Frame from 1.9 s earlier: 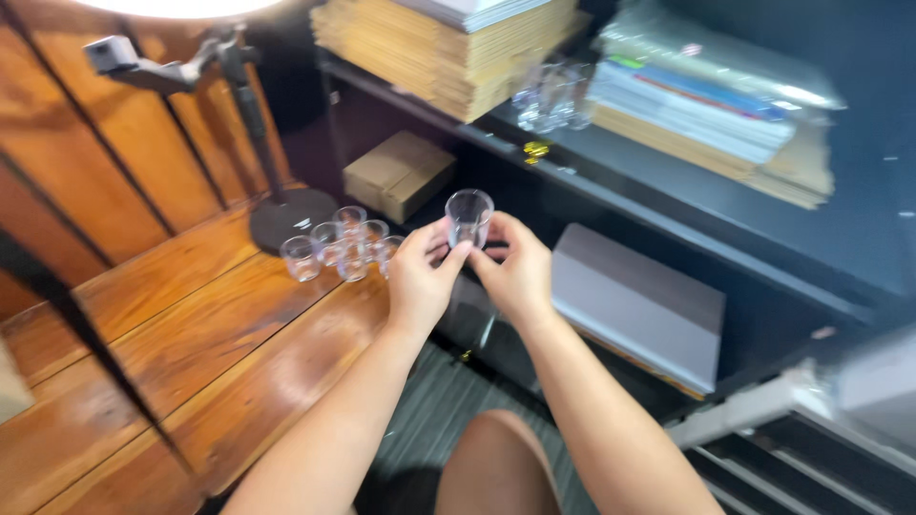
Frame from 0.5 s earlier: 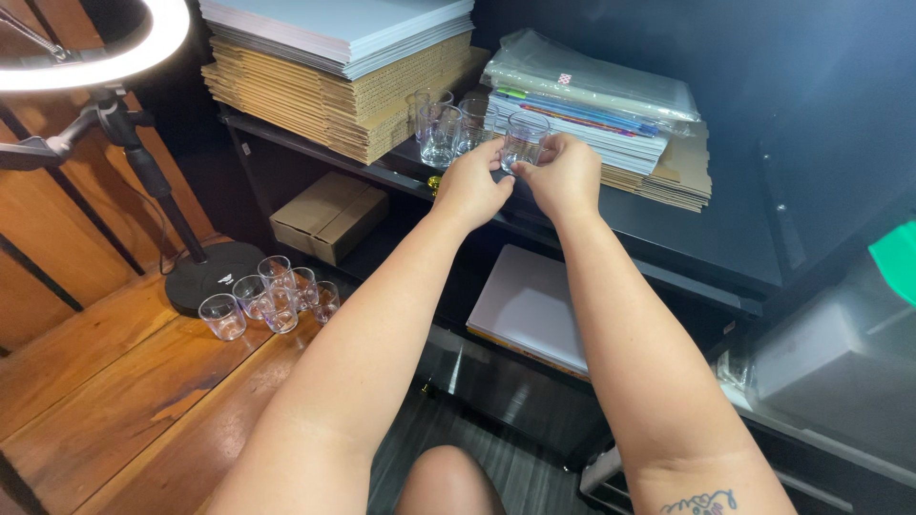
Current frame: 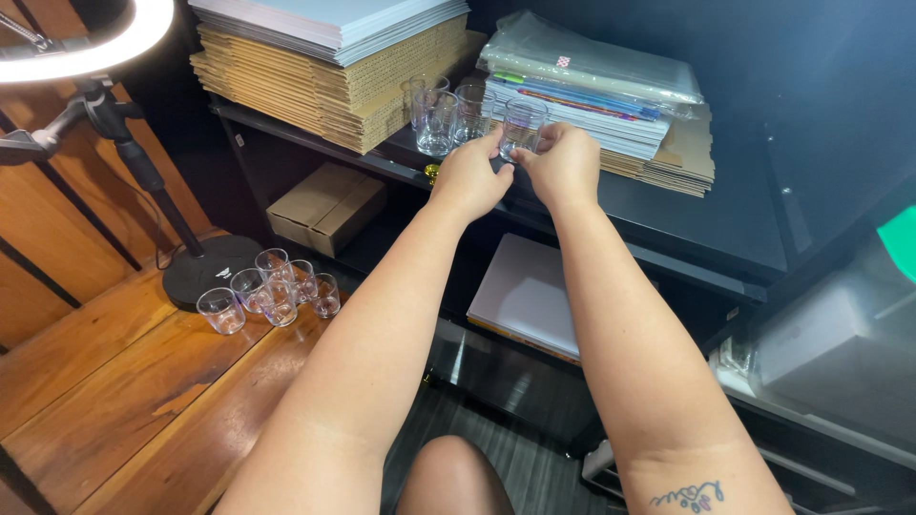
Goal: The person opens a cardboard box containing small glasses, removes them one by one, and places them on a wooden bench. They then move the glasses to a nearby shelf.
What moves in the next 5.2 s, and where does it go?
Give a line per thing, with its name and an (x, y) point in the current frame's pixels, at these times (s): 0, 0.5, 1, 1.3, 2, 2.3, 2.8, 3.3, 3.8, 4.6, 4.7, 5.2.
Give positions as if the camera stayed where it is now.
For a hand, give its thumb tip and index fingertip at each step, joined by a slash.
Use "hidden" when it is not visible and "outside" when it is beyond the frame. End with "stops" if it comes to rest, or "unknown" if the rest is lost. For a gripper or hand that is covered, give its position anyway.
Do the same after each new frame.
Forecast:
small clear glass: (325, 295) (325, 295) (325, 295) (325, 295) (320, 299) (321, 298) (325, 304) (362, 258) (470, 148) (485, 137) stops
left hand: (510, 169)/(497, 132) (488, 200)/(488, 152) (335, 361)/(338, 347) (303, 366)/(301, 357) (313, 322)/(296, 303) (315, 315)/(298, 299) (321, 319)/(304, 303) (356, 280)/(330, 256) (453, 181)/(438, 162) (475, 191)/(464, 151) (477, 191)/(466, 152) (462, 197)/(452, 161)
right hand: (515, 153)/(544, 135) (528, 153)/(558, 132) (407, 270)/(416, 254) (353, 331)/(364, 315) (317, 324)/(337, 289) (314, 318)/(326, 289) (320, 323)/(332, 294) (356, 287)/(372, 253) (461, 178)/(490, 140) (481, 160)/(512, 127) (480, 162)/(512, 130) (500, 161)/(520, 149)

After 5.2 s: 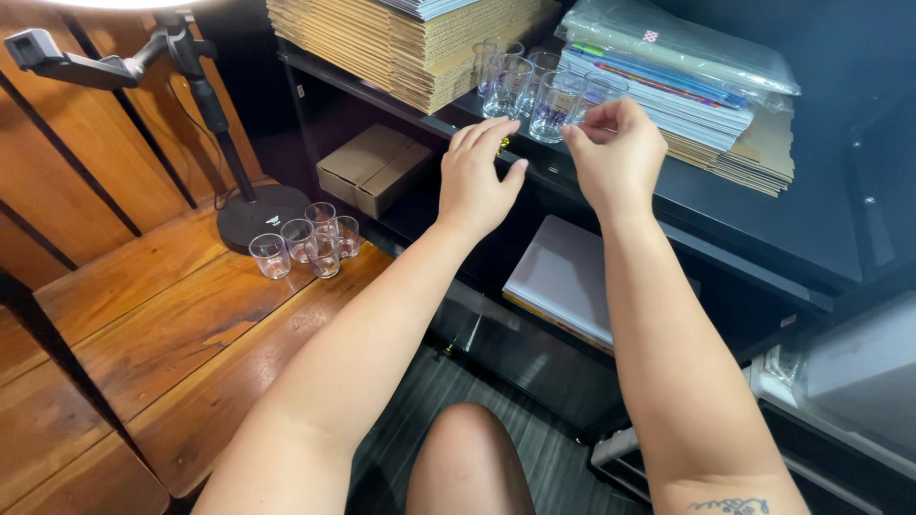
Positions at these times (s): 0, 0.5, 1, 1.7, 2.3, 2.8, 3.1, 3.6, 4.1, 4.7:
small clear glass: (325, 255) (325, 255) (325, 255) (326, 256) (328, 262) (332, 264) (342, 264) (464, 187) (634, 131) (644, 126)
left hand: (522, 164)/(517, 127) (410, 273)/(405, 255) (334, 313)/(329, 304) (316, 278)/(299, 261) (324, 280)/(303, 262) (329, 282)/(310, 260) (338, 281)/(318, 260) (459, 211)/(435, 174) (611, 169)/(611, 132) (613, 162)/(623, 124)
right hand: (567, 131)/(589, 120) (483, 226)/(490, 217) (366, 301)/(376, 290) (324, 277)/(343, 252) (316, 281)/(328, 256) (318, 279)/(331, 254) (333, 281)/(345, 251) (454, 214)/(479, 174) (618, 161)/(666, 123) (633, 150)/(675, 124)

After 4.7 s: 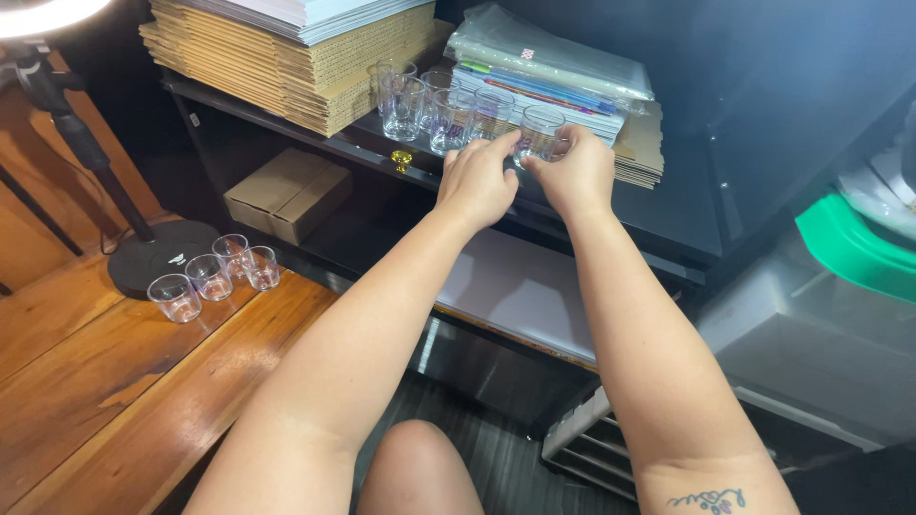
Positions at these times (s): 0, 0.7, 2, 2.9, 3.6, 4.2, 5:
small clear glass: (175, 298) (175, 298) (175, 298) (180, 296) (189, 308) (206, 308) (457, 161)
left hand: (510, 173)/(516, 137) (519, 174)/(513, 144) (187, 341)/(167, 332) (189, 315)/(161, 294) (202, 326)/(177, 299) (220, 328)/(193, 302) (458, 187)/(433, 160)
right hand: (528, 161)/(561, 134) (529, 159)/(571, 133) (232, 355)/(242, 325) (184, 331)/(197, 291) (184, 331)/(199, 296) (204, 333)/(219, 298) (451, 188)/(481, 156)

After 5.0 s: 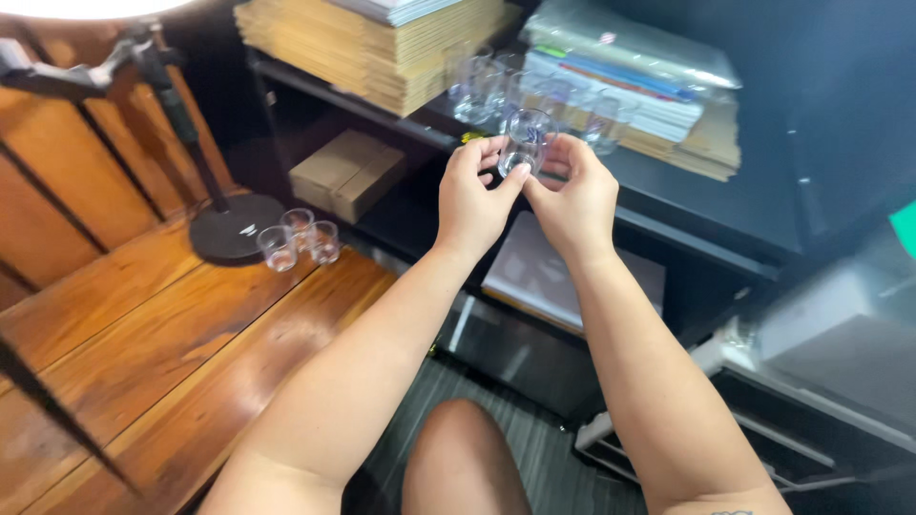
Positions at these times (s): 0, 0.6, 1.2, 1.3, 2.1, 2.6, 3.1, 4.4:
small clear glass: (524, 145) (566, 121) (573, 125) stops
left hand: (525, 169)/(502, 143) (570, 144)/(552, 130) (572, 146)/(556, 131) (573, 148)/(558, 131) (441, 269)/(444, 247) (335, 322)/(339, 303) (270, 287)/(265, 272) (281, 279)/(269, 262)
right hand: (519, 170)/(550, 140) (563, 146)/(593, 124) (568, 147)/(602, 130) (569, 147)/(606, 131) (445, 259)/(456, 245) (332, 314)/(338, 301) (281, 301)/(301, 267) (278, 289)/(295, 257)

